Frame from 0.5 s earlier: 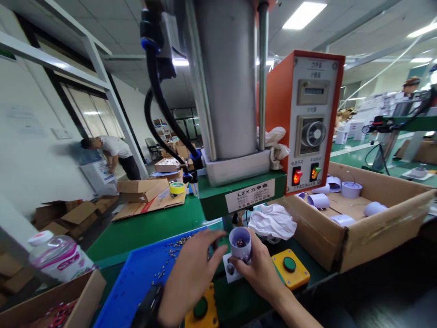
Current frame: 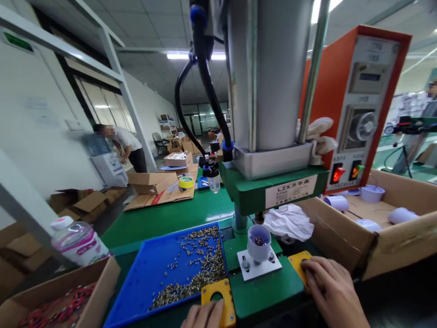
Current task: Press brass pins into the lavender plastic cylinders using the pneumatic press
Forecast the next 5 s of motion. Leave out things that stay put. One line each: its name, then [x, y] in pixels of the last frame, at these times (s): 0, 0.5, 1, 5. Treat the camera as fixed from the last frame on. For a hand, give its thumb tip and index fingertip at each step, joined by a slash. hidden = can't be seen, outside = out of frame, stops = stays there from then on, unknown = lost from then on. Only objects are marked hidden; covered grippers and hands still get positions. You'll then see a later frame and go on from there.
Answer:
right hand: [306, 270]/[302, 262] [310, 276]/[303, 263] [313, 272]/[309, 252] [277, 228]/[280, 209]

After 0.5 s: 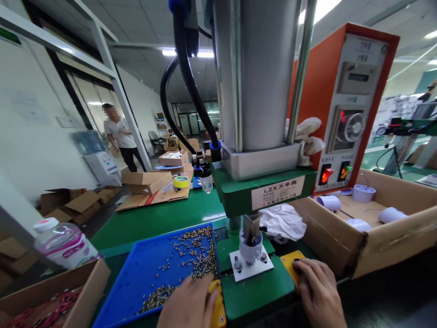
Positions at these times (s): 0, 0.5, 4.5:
left hand: [206, 279]/[210, 268] [208, 262]/[212, 265] [214, 267]/[213, 267]
right hand: [302, 278]/[295, 265] [304, 274]/[301, 253] [268, 231]/[272, 211]

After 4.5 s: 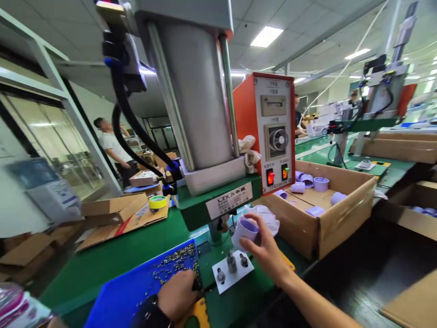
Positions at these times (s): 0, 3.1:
lavender plastic cylinder: [245, 233] [228, 249]
left hand: [198, 292]/[198, 292] [193, 271]/[194, 269]
right hand: [243, 239]/[246, 219] [239, 267]/[242, 228]

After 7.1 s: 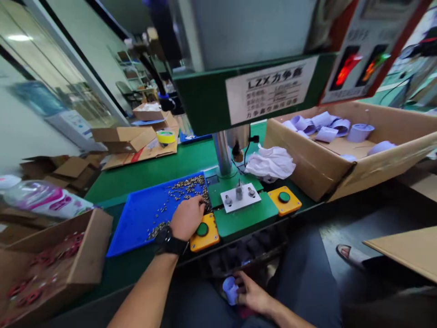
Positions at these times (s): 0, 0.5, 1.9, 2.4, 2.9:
right hand: [238, 304]/[230, 278] [235, 307]/[235, 301] unknown

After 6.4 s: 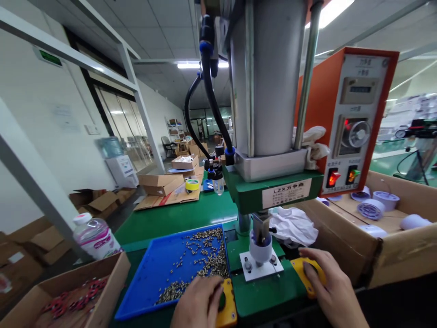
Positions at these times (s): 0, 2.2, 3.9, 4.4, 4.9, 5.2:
right hand: [303, 263]/[298, 251] [306, 264]/[300, 258] [328, 230]/[315, 224] unknown

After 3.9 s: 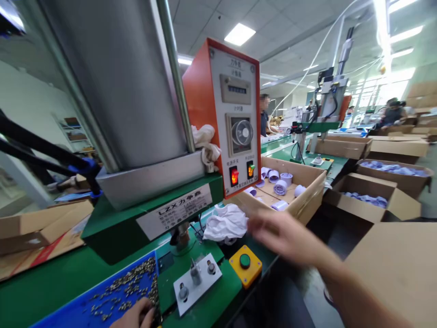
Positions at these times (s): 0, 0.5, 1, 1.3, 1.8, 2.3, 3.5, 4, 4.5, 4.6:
lavender plastic cylinder: hidden hidden hidden [206, 248] [191, 264] [191, 265] [193, 274] stops

